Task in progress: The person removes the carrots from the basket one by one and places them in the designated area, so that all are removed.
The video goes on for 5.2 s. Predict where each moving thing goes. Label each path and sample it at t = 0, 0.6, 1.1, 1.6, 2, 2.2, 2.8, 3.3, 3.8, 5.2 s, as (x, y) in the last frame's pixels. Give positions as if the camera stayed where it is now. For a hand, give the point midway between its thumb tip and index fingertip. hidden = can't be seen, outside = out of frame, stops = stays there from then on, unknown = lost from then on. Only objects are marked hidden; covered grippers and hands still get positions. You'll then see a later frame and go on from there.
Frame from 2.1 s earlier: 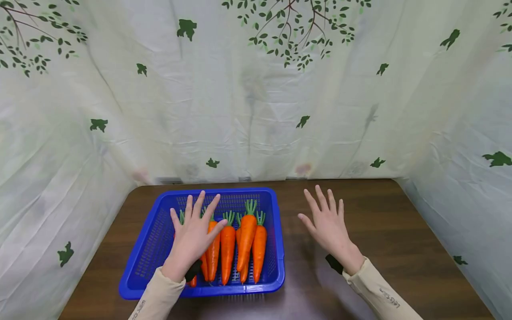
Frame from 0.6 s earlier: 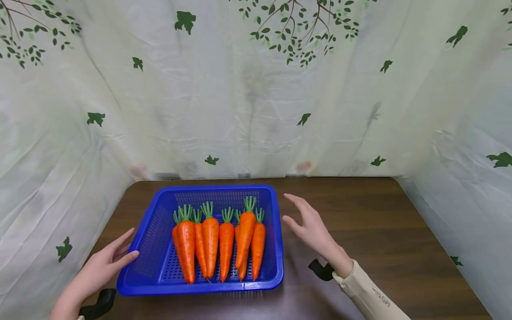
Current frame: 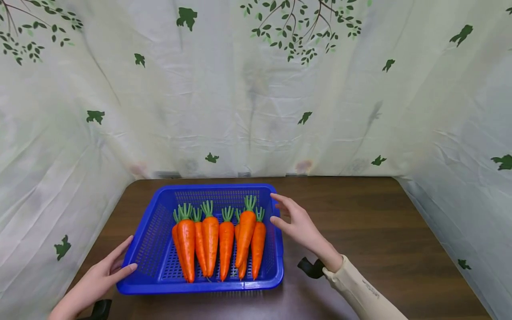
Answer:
orange carrot with green top: (246, 231) (246, 231) (246, 231) (246, 231) (246, 231) (246, 231) (247, 232) (243, 232) (241, 233) (267, 213)
right hand: (263, 206) (251, 208) (245, 209) (240, 208) (237, 208) (236, 209) (237, 211) (234, 215) (231, 215) (255, 191)

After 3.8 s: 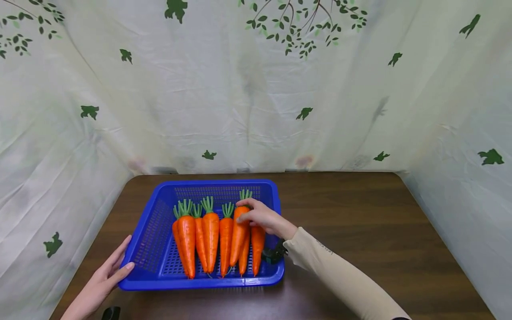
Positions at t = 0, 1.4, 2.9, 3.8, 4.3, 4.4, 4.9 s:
orange carrot with green top: (239, 229) (265, 211) (302, 209) stops
right hand: (229, 212) (253, 190) (292, 189) (293, 190) (291, 191) stops

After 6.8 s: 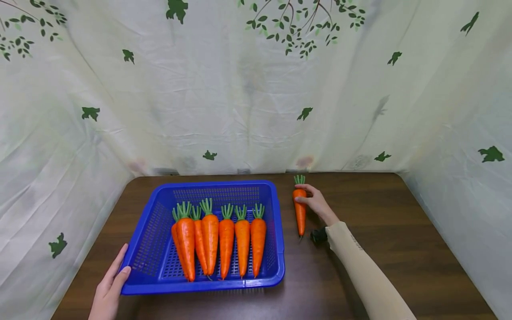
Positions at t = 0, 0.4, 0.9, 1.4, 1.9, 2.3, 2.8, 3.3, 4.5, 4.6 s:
right hand: (289, 192) (290, 191) (294, 188) (292, 185) (284, 184) (276, 183) (268, 184) (256, 188) (229, 198) (227, 198)

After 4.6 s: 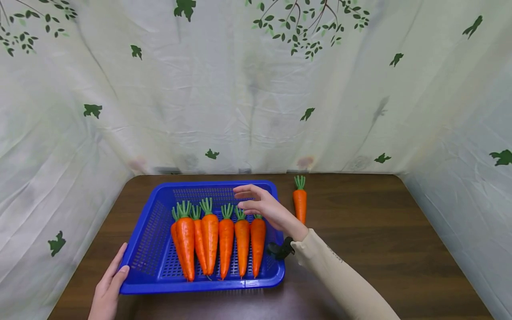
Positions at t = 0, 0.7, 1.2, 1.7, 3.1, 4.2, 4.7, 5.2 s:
right hand: (229, 197) (219, 202) (212, 204) (206, 207) (200, 215) (200, 217) (202, 211) (202, 208)

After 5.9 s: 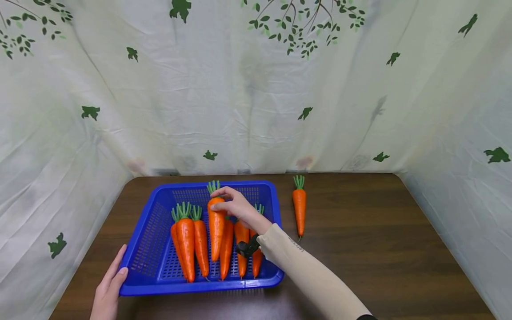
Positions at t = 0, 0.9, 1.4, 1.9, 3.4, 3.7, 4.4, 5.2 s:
orange carrot with green top: (216, 224) (231, 218) (241, 212) (256, 209) (278, 206) (284, 206) (296, 205) (308, 208)
right hand: (204, 201) (217, 194) (228, 188) (244, 184) (267, 181) (273, 181) (284, 181) (297, 185)

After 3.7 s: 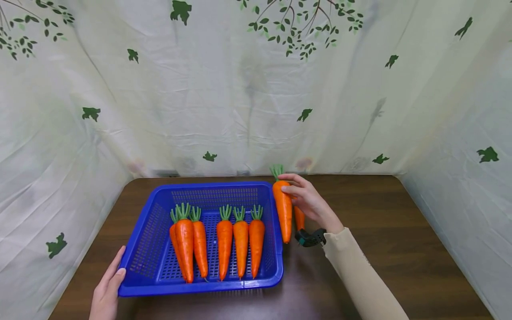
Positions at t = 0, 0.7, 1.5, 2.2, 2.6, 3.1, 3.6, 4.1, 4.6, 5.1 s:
orange carrot with green top: (284, 207) (296, 206) (308, 209) (317, 211) (321, 213) (322, 213) (319, 213) stops
right hand: (273, 182) (284, 182) (297, 186) (308, 191) (312, 193) (312, 193) (310, 193) (308, 193) stops

